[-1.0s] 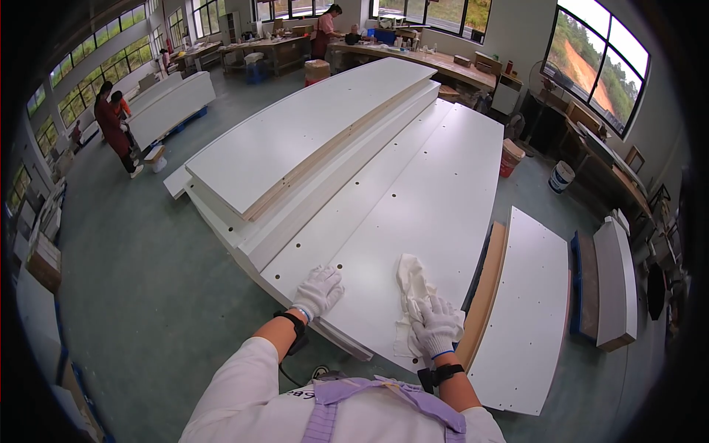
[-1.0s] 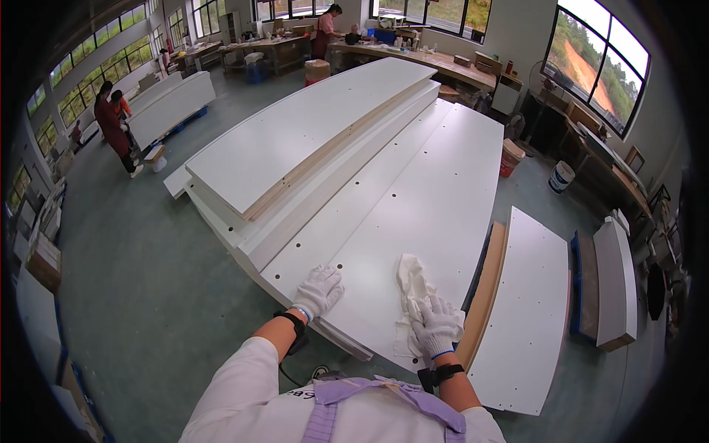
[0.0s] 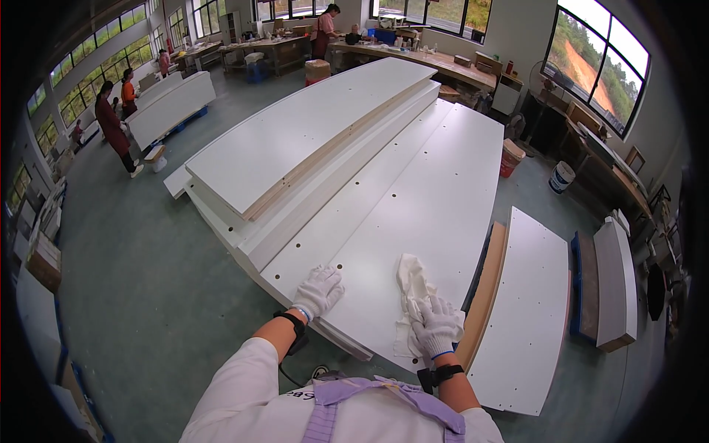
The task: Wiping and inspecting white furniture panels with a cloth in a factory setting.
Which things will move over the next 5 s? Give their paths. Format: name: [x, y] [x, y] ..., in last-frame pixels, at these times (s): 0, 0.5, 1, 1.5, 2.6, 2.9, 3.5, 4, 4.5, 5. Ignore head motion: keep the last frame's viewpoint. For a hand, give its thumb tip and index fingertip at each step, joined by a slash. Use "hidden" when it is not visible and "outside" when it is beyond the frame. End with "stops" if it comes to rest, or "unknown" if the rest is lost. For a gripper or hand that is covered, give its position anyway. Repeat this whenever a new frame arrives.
white cloth: [417, 295] [417, 294] [417, 294] [416, 294] [416, 294] [416, 295] [416, 295] [417, 295] [426, 332] [419, 386]
right hand: [414, 320]/[420, 301] [414, 320]/[419, 302] [414, 320]/[420, 301] [414, 320]/[419, 302] [415, 321]/[420, 301] [415, 321]/[419, 302] [415, 320]/[420, 301] [414, 320]/[420, 302] [464, 322]/[463, 310] [425, 364]/[416, 371]

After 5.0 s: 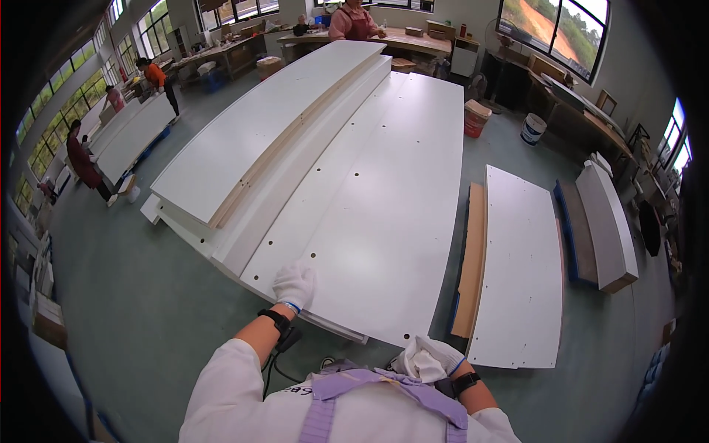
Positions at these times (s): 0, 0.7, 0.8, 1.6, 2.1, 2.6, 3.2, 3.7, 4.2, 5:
white cloth: [419, 361] [443, 376] [443, 375] [462, 378] [536, 388] [546, 380] [543, 375] [540, 377] [542, 380] [541, 370]
long white panel with drilled holes: [394, 188] [430, 197] [433, 196] [471, 204] [544, 263] [559, 278] [544, 304] [542, 305] stops
left hand: [311, 272]/[299, 269] [318, 305]/[303, 299] [321, 304]/[304, 300] [365, 276]/[354, 285] [474, 339]/[461, 341] [518, 347]/[501, 339] [524, 350]/[510, 349] [516, 359]/[506, 363] [502, 364]/[493, 367] [512, 404]/[505, 402]
right hand: [420, 337]/[412, 346] [441, 355]/[434, 359] [439, 354]/[432, 360] [470, 357]/[463, 355] [546, 368]/[542, 370] [556, 366]/[551, 368] [550, 364]/[545, 366] [549, 366]/[543, 368] [545, 379]/[545, 379] [548, 357]/[543, 362]

